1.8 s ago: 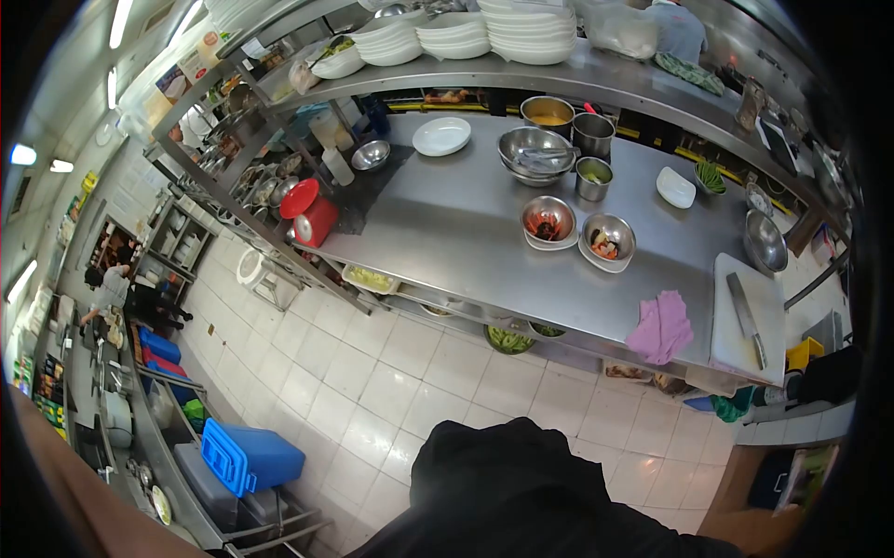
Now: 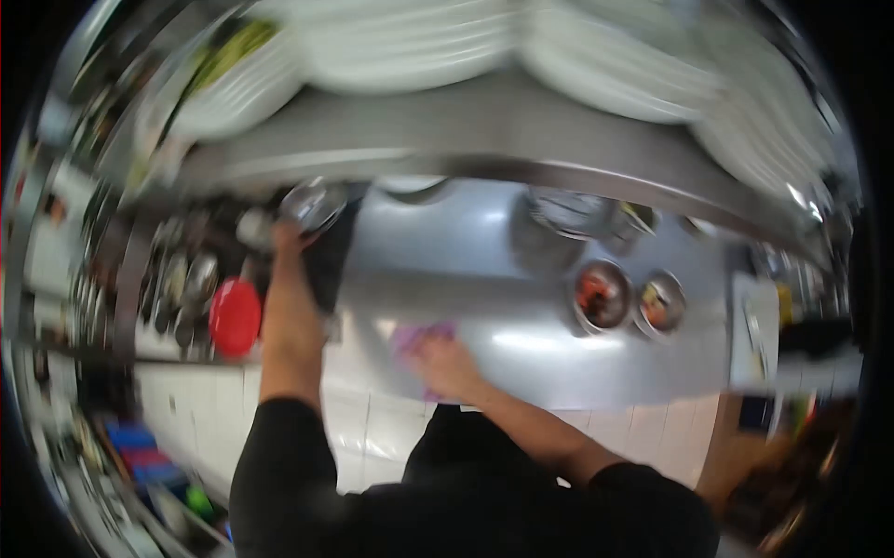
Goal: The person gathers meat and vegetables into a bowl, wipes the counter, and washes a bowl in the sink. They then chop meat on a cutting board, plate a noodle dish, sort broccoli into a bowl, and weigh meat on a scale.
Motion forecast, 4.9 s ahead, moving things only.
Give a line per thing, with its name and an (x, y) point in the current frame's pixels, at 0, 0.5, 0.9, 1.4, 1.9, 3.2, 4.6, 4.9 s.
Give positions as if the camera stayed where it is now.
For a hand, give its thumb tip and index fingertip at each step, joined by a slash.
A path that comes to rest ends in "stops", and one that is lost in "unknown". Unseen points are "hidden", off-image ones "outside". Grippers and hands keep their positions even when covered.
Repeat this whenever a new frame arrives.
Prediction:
purple cloth: (423, 349) (705, 408) (625, 386) (743, 311) (724, 324) stops
small steel bowl: (313, 206) (492, 345) (659, 401) (715, 350) (726, 372) stops
piece of pork belly: hidden hidden hidden hidden hidden (716, 378) (724, 410) (770, 365)
left hand: (311, 232)/(291, 228) (471, 348)/(475, 339) (664, 393)/(671, 383) (710, 368)/(705, 363) (701, 396)/(699, 395) (722, 378)/(714, 369) (729, 401)/(725, 397) (775, 365)/(769, 356)
right hand: (419, 366)/(409, 360) (725, 406)/(727, 402) (654, 404)/(656, 389) (763, 371)/(768, 359) (680, 471)/(678, 471) (688, 463)/(686, 464) (771, 407)/(774, 402) (752, 344)/(752, 334)

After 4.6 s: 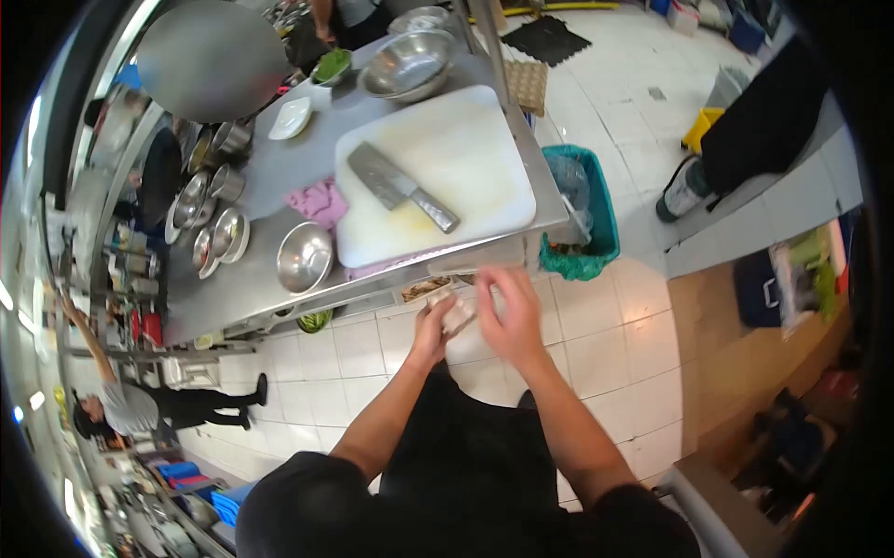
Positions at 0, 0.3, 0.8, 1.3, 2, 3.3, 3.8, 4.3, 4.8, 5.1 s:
steel cleaver: (397, 184) (388, 173) (438, 159) (352, 179) (355, 179) (393, 137) (433, 144) (365, 161) (382, 176) (378, 171)
piece of pork belly: (454, 312) (359, 209) (392, 197) (390, 195) (389, 195) (401, 173) (394, 195) (399, 198) stops
left hand: (449, 295)/(450, 291) (366, 201)/(340, 198) (372, 198)/(366, 189) (374, 206)/(363, 188) (372, 208)/(362, 193) (390, 170)/(373, 161) (392, 189)/(377, 175) (391, 194)/(376, 181) (389, 195)/(373, 180) (394, 200)/(375, 185)
right hand: (484, 285)/(484, 271) (429, 188)/(425, 173) (479, 193)/(484, 184) (403, 203)/(403, 192) (407, 197)/(410, 188) (429, 158)/(443, 152) (470, 170)/(480, 166) (420, 180)/(425, 170) (436, 196)/(436, 184) (423, 191)/(429, 180)

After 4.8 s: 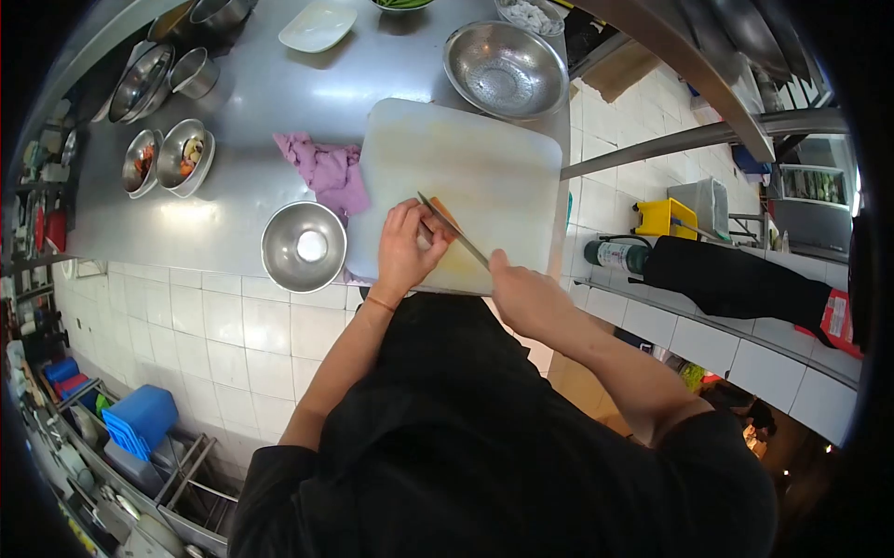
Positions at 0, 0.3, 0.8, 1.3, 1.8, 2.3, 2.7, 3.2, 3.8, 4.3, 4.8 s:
small steel bowl: (303, 247) (303, 247) (303, 247) (303, 247) (303, 247) (303, 247) (303, 247) (305, 220) (394, 49) (379, 21) (416, 10)
steel cleaver: (455, 232) (440, 207) (494, 217) (500, 217) (477, 237) (431, 271) (448, 193) (466, 198) stops
piece of pork belly: (436, 223) (437, 218) (445, 210) (445, 209) (447, 199) (408, 193) (321, 222) (311, 224) (399, 52) (401, 36) (403, 21)
left hand: (436, 229)/(428, 208) (435, 233)/(424, 209) (470, 238)/(449, 190) (453, 233)/(441, 198) (455, 227)/(444, 195) (401, 239)/(393, 195) (313, 243)/(304, 213) (271, 229)/(260, 204) (329, 82)/(332, 70) (219, 238)/(218, 226) (197, 230)/(197, 219)
right hand: (499, 282)/(501, 267) (477, 251)/(483, 239) (518, 235)/(521, 238) (518, 240)/(518, 241) (485, 258)/(482, 256) (428, 293)/(432, 288) (455, 252)/(466, 246) (357, 197)/(354, 159) (397, 72)/(393, 82) (377, 27)/(386, 13) (395, 19)/(404, 13)

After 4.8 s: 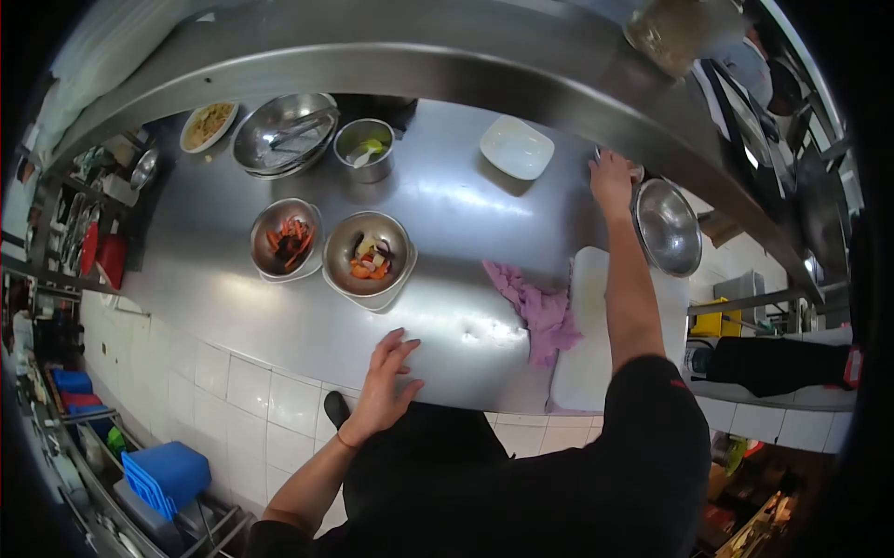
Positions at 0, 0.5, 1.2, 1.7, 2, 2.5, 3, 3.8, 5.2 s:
purple cloth: (538, 310) (368, 387) (212, 288) (212, 288) (212, 288) (212, 288) (212, 288) (212, 288) (172, 233)
white plate of noodles: (208, 124) (208, 124) (208, 124) (202, 143) (192, 147) (155, 254) (158, 255) (158, 255) (116, 279)
steel bowl of red and dark vegetables: (285, 236) (285, 236) (285, 236) (285, 236) (285, 236) (285, 236) (285, 236) (176, 159) (195, 124)
small white dish: (289, 273) (289, 273) (289, 273) (289, 273) (289, 273) (289, 273) (289, 273) (172, 179) (189, 141)
steel bowl of mixed vegetables: (367, 254) (367, 254) (367, 254) (367, 254) (367, 254) (367, 254) (367, 254) (220, 197) (230, 115)
small white dish: (373, 299) (373, 299) (373, 299) (373, 299) (373, 299) (373, 299) (373, 299) (219, 219) (250, 133)
left hand: (417, 360)/(415, 347) (346, 378)/(348, 354) (116, 326)/(118, 324) (102, 316)/(107, 311) (122, 292)/(128, 289) (135, 272)/(148, 269) (198, 240)/(207, 237) (173, 154)/(182, 157) (123, 310)/(130, 297)
right hand: (592, 165)/(598, 161) (351, 366)/(346, 353) (212, 240)/(213, 232) (219, 117)/(218, 123) (208, 137)/(209, 148) (173, 267)/(176, 275) (346, 298)/(364, 308) (240, 213)/(255, 201) (196, 229)/(189, 231)

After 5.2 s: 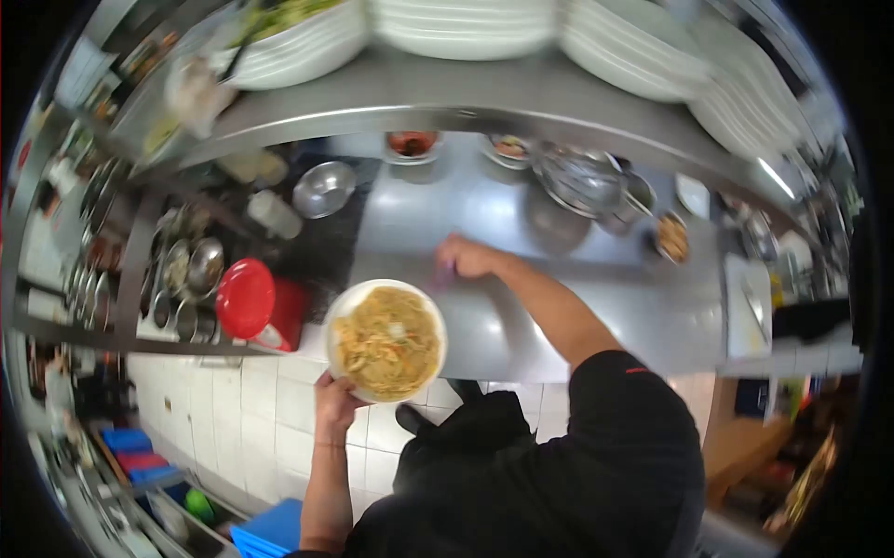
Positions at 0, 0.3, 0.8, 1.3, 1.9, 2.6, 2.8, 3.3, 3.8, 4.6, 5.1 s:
purple cloth: (446, 271) (682, 362) (692, 349) stops
white plate of noodles: (386, 340) (385, 345) (405, 320) (393, 293) (393, 293) (345, 383) (284, 425) (149, 476) (101, 484) (95, 480) hidden
steel bowl of mixed vegetables: (511, 145) (511, 145) (511, 145) (503, 174) (497, 146) stops
steel bowl for fried pieces: (672, 237) (672, 237) (623, 249) (535, 159) (403, 164) (311, 178) (311, 197) stops
left hand: (351, 380)/(354, 359) (345, 376)/(346, 351) (373, 357)/(374, 344) (498, 135)/(499, 135) (465, 149)/(468, 147) (358, 348)/(360, 336) (324, 401)/(326, 385) (191, 474)/(188, 463) (119, 489)/(117, 487) (102, 469)/(101, 464) (174, 460)/(181, 452)
right hand: (453, 265)/(440, 267) (668, 361)/(671, 351) (626, 259)/(623, 255) (556, 163)/(545, 158) (532, 126)/(539, 123) (344, 167)/(351, 158) (370, 175)/(377, 164) (316, 416)/(325, 410) (120, 399)/(121, 396) (146, 433)/(151, 431) (213, 476)/(221, 476)

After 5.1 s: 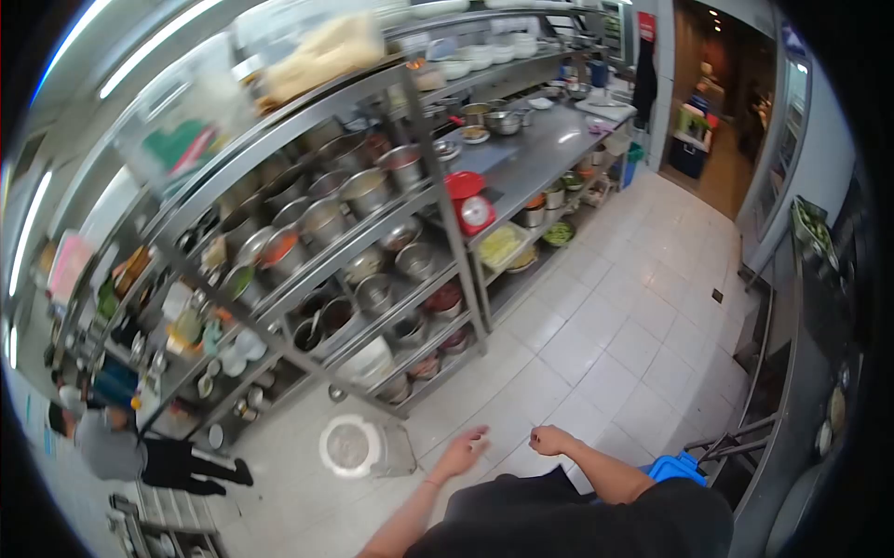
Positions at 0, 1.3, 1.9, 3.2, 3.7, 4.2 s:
white paper order ticket: hidden (451, 41) (471, 35) hidden hidden hidden
left hand: (488, 440)/(484, 425) (451, 37)/(447, 40) (473, 34)/(470, 36) (500, 119)/(495, 116) (564, 182)/(554, 163) unknown
right hand: (529, 445)/(533, 442) (620, 208)/(622, 211) (600, 215)/(600, 217) (598, 197)/(601, 200) (621, 184)/(620, 187) unknown

